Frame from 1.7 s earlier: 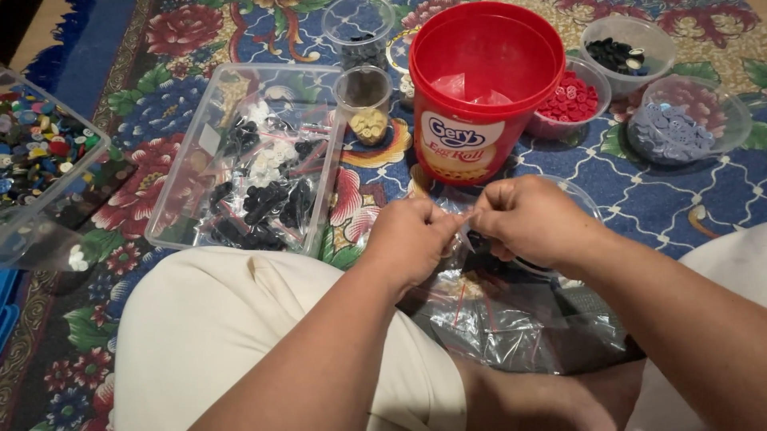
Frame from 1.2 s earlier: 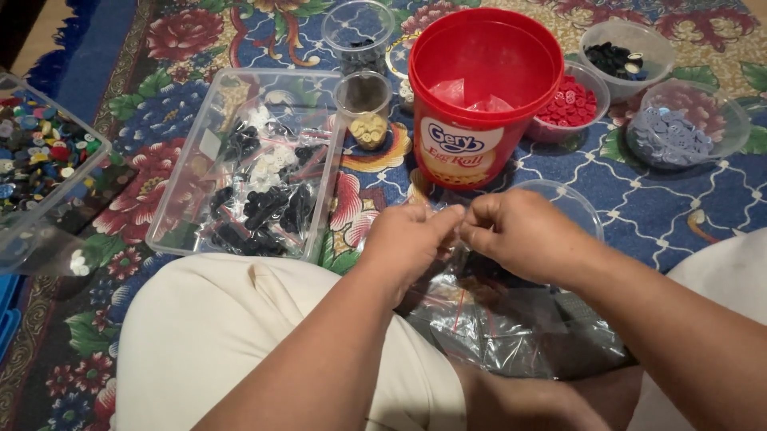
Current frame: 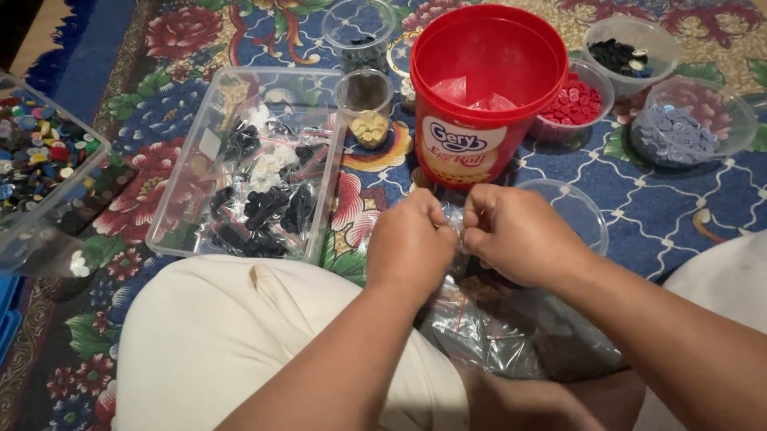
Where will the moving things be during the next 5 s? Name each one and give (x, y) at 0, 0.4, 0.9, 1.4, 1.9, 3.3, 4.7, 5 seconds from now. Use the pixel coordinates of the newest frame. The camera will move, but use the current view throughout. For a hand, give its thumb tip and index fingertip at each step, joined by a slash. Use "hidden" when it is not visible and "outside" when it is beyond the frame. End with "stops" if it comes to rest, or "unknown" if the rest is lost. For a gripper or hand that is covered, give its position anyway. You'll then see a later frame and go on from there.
small clear zip bag: (457, 230) (474, 232) (467, 233) (462, 227) (461, 233) (468, 242) (454, 218) (459, 228)
left hand: (442, 236)/(439, 231) (488, 258)/(470, 237) (485, 265)/(459, 197) (461, 248)/(449, 223) (465, 258)/(450, 226) (481, 264)/(477, 235) (459, 231)/(444, 211) (469, 244)/(453, 229)
right hand: (461, 242)/(476, 237) (483, 227)/(486, 226) (484, 234)/(480, 229) (516, 228)/(515, 224) (522, 265)/(521, 254) (478, 248)/(481, 248) (476, 207)/(482, 198) (507, 260)/(507, 250)

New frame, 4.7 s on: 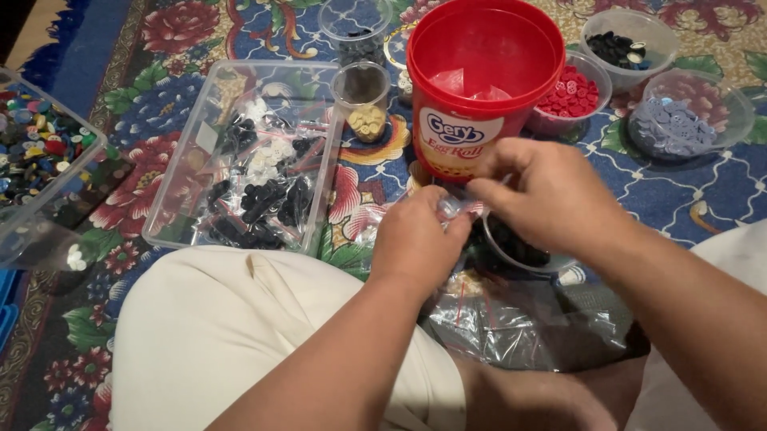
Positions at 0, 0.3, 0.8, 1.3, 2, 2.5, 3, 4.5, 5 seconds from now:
small clear zip bag: (453, 210) (458, 220) (462, 230) (460, 226) (462, 220) (463, 223) stops
left hand: (458, 222)/(443, 203) (467, 235)/(452, 220) (474, 249)/(461, 228) (471, 245)/(465, 224) (471, 242)/(465, 222) (474, 243)/(468, 223) (472, 248)/(467, 227) stops
right hand: (475, 197)/(481, 188) (506, 252)/(507, 242) (483, 235)/(474, 233) (465, 223)/(460, 214) (481, 211)/(472, 211) (489, 220)/(474, 214) (475, 226)/(462, 222) (473, 226)/(470, 217) (480, 227)/(464, 217)

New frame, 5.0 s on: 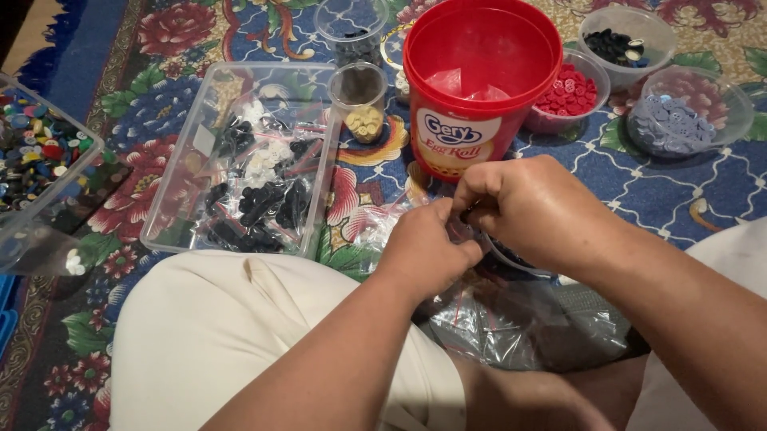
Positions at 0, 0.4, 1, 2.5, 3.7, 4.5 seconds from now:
right hand: (476, 228)/(460, 218) (477, 222)/(460, 222) (468, 222)/(456, 212) (474, 234)/(455, 219) (513, 213)/(516, 216) (524, 196)/(504, 194)

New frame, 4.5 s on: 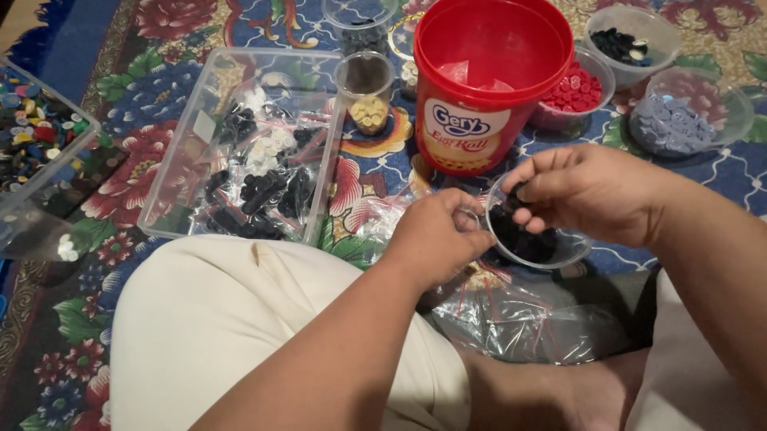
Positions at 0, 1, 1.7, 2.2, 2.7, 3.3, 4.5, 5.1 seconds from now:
left hand: (483, 243)/(477, 221) (480, 249)/(474, 229) (475, 244)/(471, 223) (480, 252)/(470, 239) (481, 248)/(477, 228) (476, 244)/(471, 221) (475, 249)/(472, 228) (483, 255)/(471, 233)
right hand: (527, 192)/(507, 190) (475, 230)/(469, 227) (524, 257)/(527, 249) (475, 231)/(474, 231) (482, 231)/(469, 224) (520, 255)/(523, 243) (533, 213)/(526, 211) (468, 225)/(461, 212)

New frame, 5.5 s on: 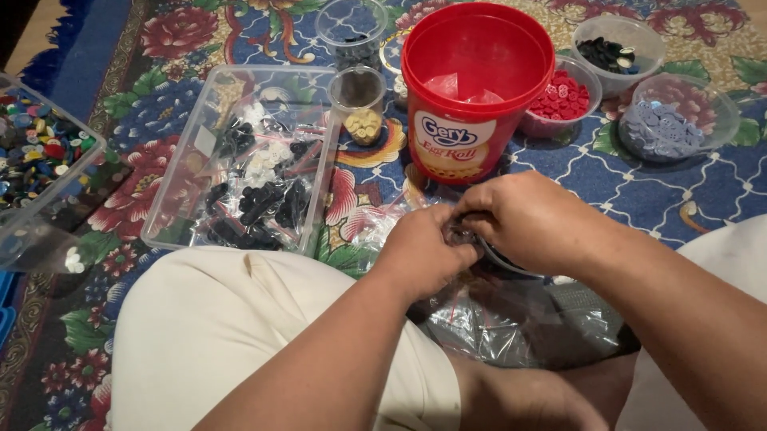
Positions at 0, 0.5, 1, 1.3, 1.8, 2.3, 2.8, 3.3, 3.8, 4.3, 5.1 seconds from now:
small clear zip bag: (458, 232) (449, 230) (452, 237) (452, 236) (456, 232) (458, 235) (458, 234) (456, 234) (456, 231) (443, 210) (455, 174)
left hand: (469, 256)/(462, 238) (464, 256)/(461, 236) (468, 260)/(464, 242) (464, 259)/(462, 241) (469, 258)/(465, 236) (471, 259)/(466, 235) (471, 256)/(466, 239) (466, 255)/(469, 235) (470, 255)/(468, 233) (459, 237)/(454, 198) (454, 214)/(427, 166)
right hand: (470, 229)/(459, 224) (459, 237)/(457, 226) (465, 237)/(455, 233) (457, 233)/(449, 223) (504, 255)/(503, 252) (488, 218)/(490, 224) (461, 226)/(450, 222) (466, 234)/(452, 231) (461, 230)/(454, 222) (453, 230)/(456, 208) (495, 162)/(497, 150)

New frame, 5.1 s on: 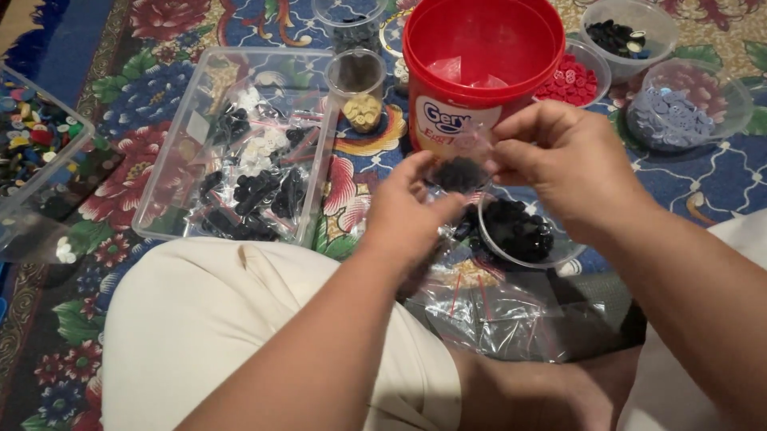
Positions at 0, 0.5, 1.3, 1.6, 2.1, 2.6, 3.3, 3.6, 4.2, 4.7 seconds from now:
small clear zip bag: (458, 165) (434, 163) (454, 187) (450, 203) (449, 219) (265, 108) (258, 121) stops
left hand: (456, 207)/(428, 157) (447, 175)/(446, 171) (451, 180)/(455, 164) (450, 187)/(448, 176) (450, 202)/(448, 198) (270, 139)/(259, 133) (421, 241)/(424, 250) (422, 261)/(425, 262) (423, 212)/(422, 211) (421, 193)/(426, 186)
right hand: (500, 153)/(501, 141) (490, 146)/(482, 130) (471, 169)/(466, 177) (469, 188)/(462, 193) (462, 206)/(462, 208) (434, 288)/(436, 283) (457, 299)/(467, 294) (451, 275)/(458, 279) (481, 167)/(474, 182) (471, 178)/(477, 180)

